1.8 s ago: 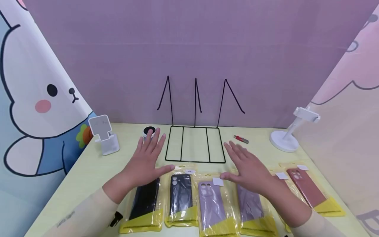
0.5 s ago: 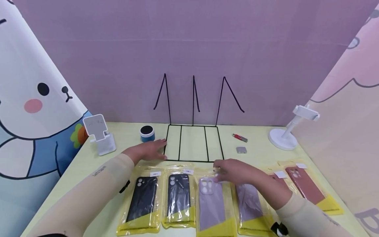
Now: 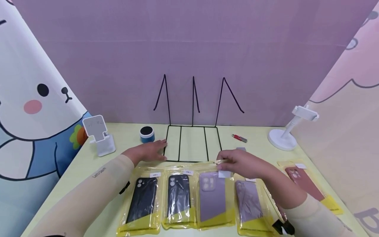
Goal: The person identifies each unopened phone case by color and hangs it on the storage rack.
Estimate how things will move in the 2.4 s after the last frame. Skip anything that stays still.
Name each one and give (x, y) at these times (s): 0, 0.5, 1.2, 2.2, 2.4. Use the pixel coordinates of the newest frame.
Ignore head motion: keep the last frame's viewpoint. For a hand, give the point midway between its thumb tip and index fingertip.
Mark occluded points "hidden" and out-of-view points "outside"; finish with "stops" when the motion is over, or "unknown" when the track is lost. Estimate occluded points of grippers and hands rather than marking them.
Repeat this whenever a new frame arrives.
purple phone case in yellow pouch: (213, 196) (221, 164) (239, 137) (232, 124) hidden
right hand: (218, 169) (232, 149) (249, 119) (241, 107) unknown

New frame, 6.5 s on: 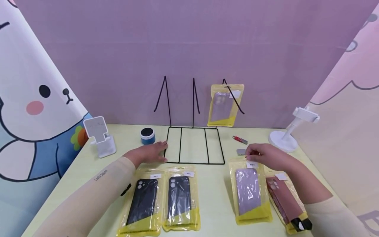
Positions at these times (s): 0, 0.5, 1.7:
purple phone case in yellow pouch: (249, 190) (242, 173) (238, 133)
right hand: (246, 159) (248, 149) (246, 112)

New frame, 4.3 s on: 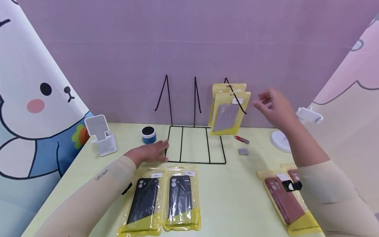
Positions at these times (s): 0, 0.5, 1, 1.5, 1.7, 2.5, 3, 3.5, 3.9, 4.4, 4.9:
red phone case in yellow pouch: (285, 200) (285, 200) (285, 200) (284, 202) (280, 202) (277, 202) (263, 193) (254, 180) (238, 168) (228, 166) (206, 147)
right hand: (255, 100) (265, 140) (268, 170) (266, 178) (266, 179) (271, 182) (267, 175) (257, 158) (247, 156) (232, 143) (215, 125)

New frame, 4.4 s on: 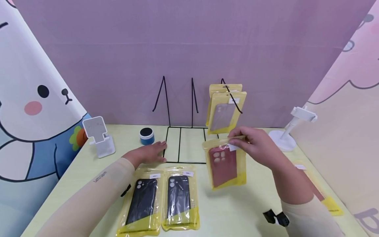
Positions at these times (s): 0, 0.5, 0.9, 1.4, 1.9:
red phone case in yellow pouch: (225, 164) (203, 145) (197, 135) (194, 129) (193, 127)
right hand: (229, 142) (212, 124) (205, 113) (202, 110) (201, 105)

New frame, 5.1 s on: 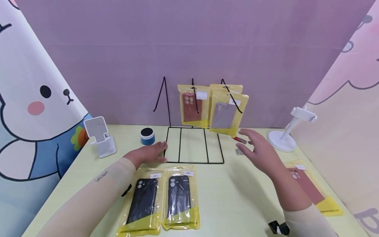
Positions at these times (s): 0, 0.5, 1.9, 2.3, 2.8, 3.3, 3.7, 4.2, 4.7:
red phone case in yellow pouch: (308, 188) (308, 188) (303, 193) (297, 192) (287, 188) (266, 181) (246, 171) (225, 158) (208, 146)
right hand: (238, 139) (267, 145) (292, 170) (286, 166) (274, 161) (258, 155) (248, 149) (234, 138) (220, 128)

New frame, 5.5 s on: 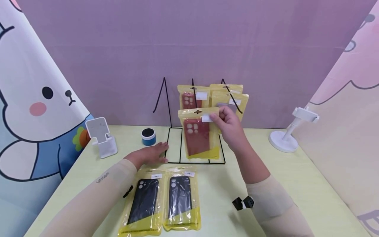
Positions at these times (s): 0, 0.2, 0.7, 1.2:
red phone case in yellow pouch: (199, 134) (197, 132) (195, 124) (194, 117)
right hand: (211, 115) (210, 113) (208, 106) (207, 100)

